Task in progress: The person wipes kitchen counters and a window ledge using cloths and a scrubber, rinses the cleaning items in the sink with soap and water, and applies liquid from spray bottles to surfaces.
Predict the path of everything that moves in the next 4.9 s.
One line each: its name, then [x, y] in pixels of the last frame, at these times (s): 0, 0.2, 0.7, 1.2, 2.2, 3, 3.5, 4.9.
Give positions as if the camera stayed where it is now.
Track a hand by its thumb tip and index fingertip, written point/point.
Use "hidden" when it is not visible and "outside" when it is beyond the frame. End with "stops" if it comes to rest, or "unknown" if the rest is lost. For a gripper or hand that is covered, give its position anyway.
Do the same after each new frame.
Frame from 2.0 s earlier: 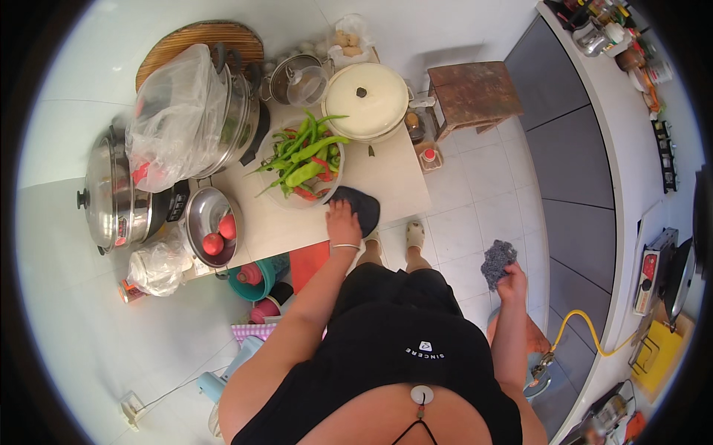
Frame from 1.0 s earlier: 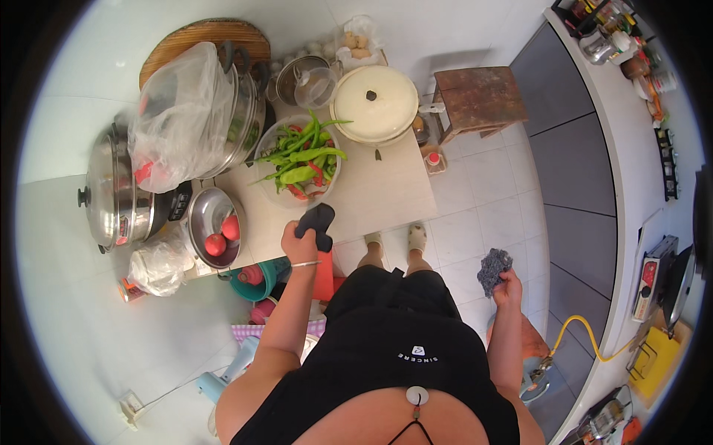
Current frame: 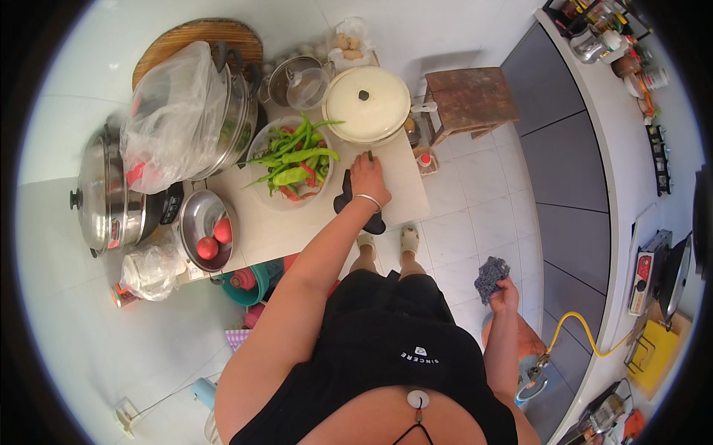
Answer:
dark gray and blue cloth: [352, 200] [352, 200] [352, 200] [352, 200] [321, 228] [410, 203] [369, 217] [223, 274]
steel wool scrubber: [491, 278] [491, 271] [489, 263] [485, 258] [489, 277] [493, 273] [480, 235] [374, 229]
left hand: [378, 183]/[374, 158] [378, 181]/[380, 165] [358, 235]/[362, 227] [317, 231]/[320, 221] [346, 229]/[331, 206] [419, 221]/[429, 201] [379, 232]/[384, 211] [234, 285]/[225, 272]
right hand: [498, 283]/[498, 264] [499, 277]/[498, 259] [497, 268]/[494, 249] [493, 263]/[490, 243] [495, 282]/[494, 265] [499, 278]/[501, 259] [490, 242]/[484, 218] [382, 236]/[374, 210]

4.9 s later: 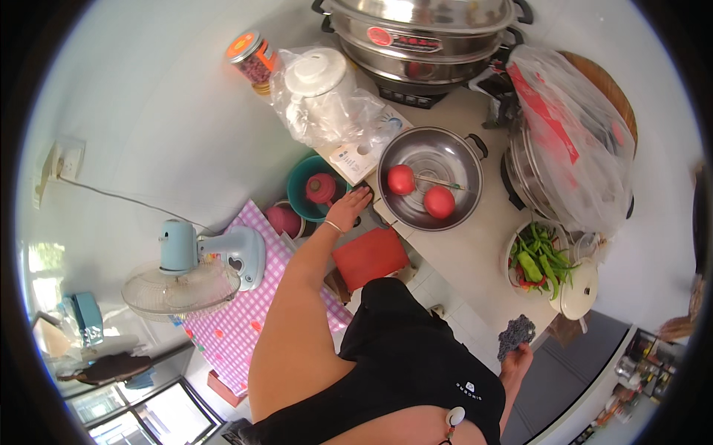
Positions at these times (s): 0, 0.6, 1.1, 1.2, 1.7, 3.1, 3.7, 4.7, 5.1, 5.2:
dark gray and blue cloth: [362, 191] [327, 147] [316, 147] [320, 140] [327, 174] [524, 300] [504, 338] outside outside outside
steel wool scrubber: [516, 335] [532, 311] [522, 315] [519, 320] [516, 323] [422, 443] outside [285, 428] [266, 434] [255, 432]
left hand: [356, 210]/[368, 195] [332, 160]/[339, 146] [326, 158]/[329, 143] [322, 153]/[325, 141] [323, 179]/[329, 162] [513, 303]/[525, 298] [505, 334]/[509, 335] outside outside outside
right hand: [521, 347]/[524, 325] [538, 319]/[535, 298] [529, 325]/[526, 303] [528, 327]/[526, 304] [523, 333]/[521, 309] outside outside [281, 426]/[283, 427] [262, 435]/[265, 434] [252, 434]/[254, 432]

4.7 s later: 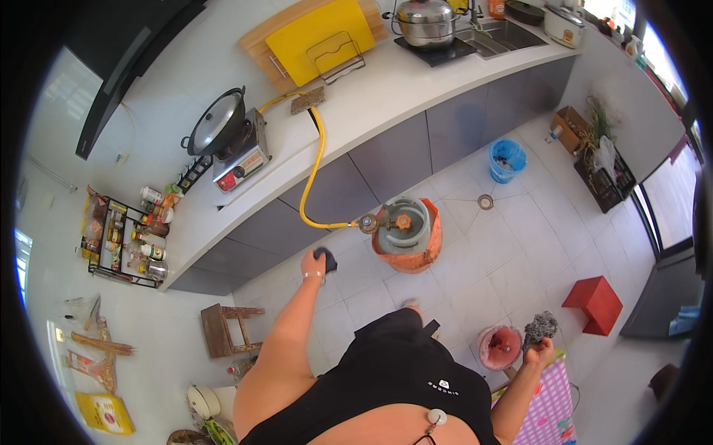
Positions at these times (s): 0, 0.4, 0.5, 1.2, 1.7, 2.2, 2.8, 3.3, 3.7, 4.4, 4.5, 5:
dark gray and blue cloth: [326, 259] [326, 144] [335, 151] [380, 124] [432, 94] [450, 91] [501, 65] [499, 61] stops
steel wool scrubber: [540, 329] [582, 304] [597, 309] [625, 252] [594, 110] [570, 61] [492, 15] [487, 16] [507, 41] [508, 47] stops
left hand: [323, 253]/[316, 252] [330, 152]/[321, 140] [337, 156]/[329, 145] [392, 131]/[379, 118] [441, 105]/[431, 90] [461, 103]/[449, 86] [518, 70]/[498, 64] [519, 66]/[496, 59] [515, 62]/[496, 55] unknown
right hand: [542, 337]/[544, 329] [587, 309]/[586, 299] [602, 310]/[601, 301] [629, 252]/[626, 248] [599, 113]/[600, 112] [575, 59]/[574, 59] [496, 17]/[487, 10] [490, 17]/[486, 16] [507, 38]/[503, 39] [506, 43]/[501, 42] stops

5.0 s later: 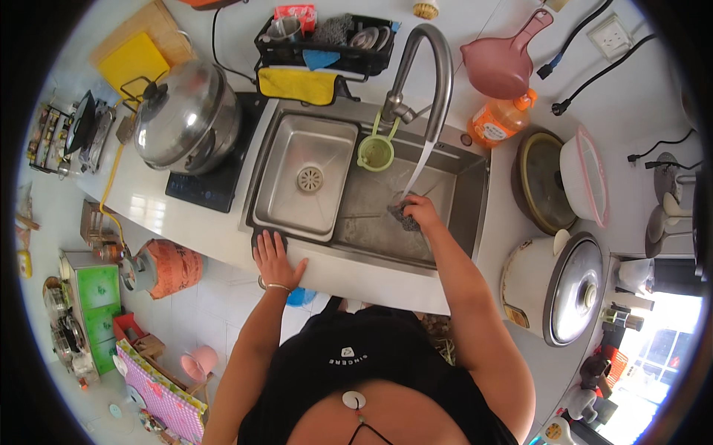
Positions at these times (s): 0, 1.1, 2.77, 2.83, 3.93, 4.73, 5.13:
steel wool scrubber: [403, 212] [426, 226] [446, 115] [446, 113] [436, 208] [573, 329] [561, 329]
right hand: [406, 207]/[402, 196] [428, 216]/[425, 210] [440, 122]/[445, 116] [439, 121]/[443, 116] [439, 215]/[442, 202] [571, 336]/[580, 330] [561, 335]/[567, 328]

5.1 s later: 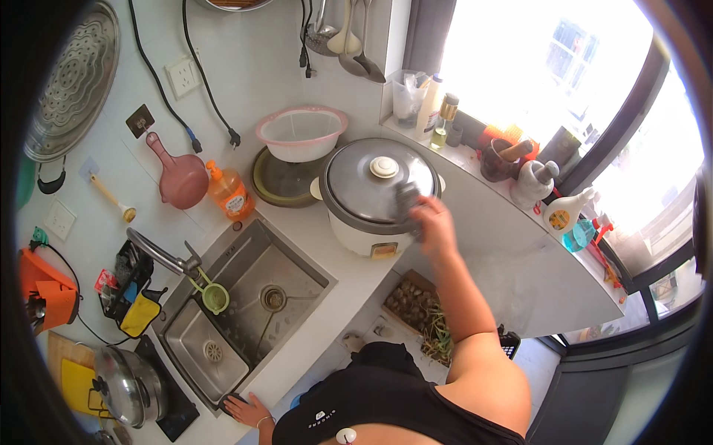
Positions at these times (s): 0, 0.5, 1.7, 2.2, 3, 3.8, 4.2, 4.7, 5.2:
dark gray and blue cloth: [233, 403] [239, 400] [252, 392] [406, 288] [455, 164] [456, 162] [445, 154] [450, 190] [419, 250]
steel wool scrubber: [409, 208] [275, 295] [388, 285] [472, 250] [501, 271] [493, 274] [493, 267] [485, 213] [458, 140]
left hand: [249, 394]/[228, 398] [258, 396]/[236, 393] [249, 384]/[243, 378] [394, 269]/[410, 265] [468, 180]/[462, 152] [457, 171]/[457, 158] [441, 164]/[443, 160] [441, 187]/[445, 180] [403, 253]/[410, 238]
right hand: [413, 211]/[414, 200] [279, 287]/[276, 282] [393, 288]/[393, 278] [482, 260]/[473, 242] [511, 275]/[503, 263] [499, 277]/[493, 267] [501, 270]/[494, 258] [487, 218]/[489, 205] [451, 146]/[454, 144]

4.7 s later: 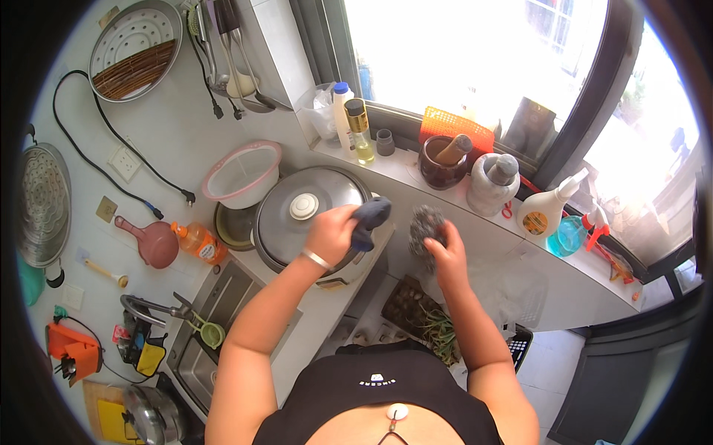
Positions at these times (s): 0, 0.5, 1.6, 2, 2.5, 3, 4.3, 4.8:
dark gray and blue cloth: [369, 221] [337, 296] [574, 297] [591, 268] [595, 264] [595, 264] [598, 287] [612, 287]
steel wool scrubber: [426, 234] [397, 146] [402, 161] [402, 161] [402, 161] [402, 161] hidden hidden
red fly swatter: [607, 256] [607, 256] [607, 256] [607, 256] [607, 256] [607, 256] [587, 241] [589, 244]
left hand: [355, 221]/[362, 211] [319, 301]/[325, 284] [476, 334]/[491, 312] [486, 339]/[498, 324] [496, 349]/[507, 336] [463, 357]/[471, 344] [608, 265]/[609, 257] [614, 268]/[610, 261]
right hand: [427, 241]/[433, 222] [390, 155]/[394, 151] [571, 297]/[577, 287] [586, 270]/[592, 258] [590, 269]/[595, 258] [588, 274]/[593, 263] [591, 294]/[592, 283] [608, 296]/[612, 283]

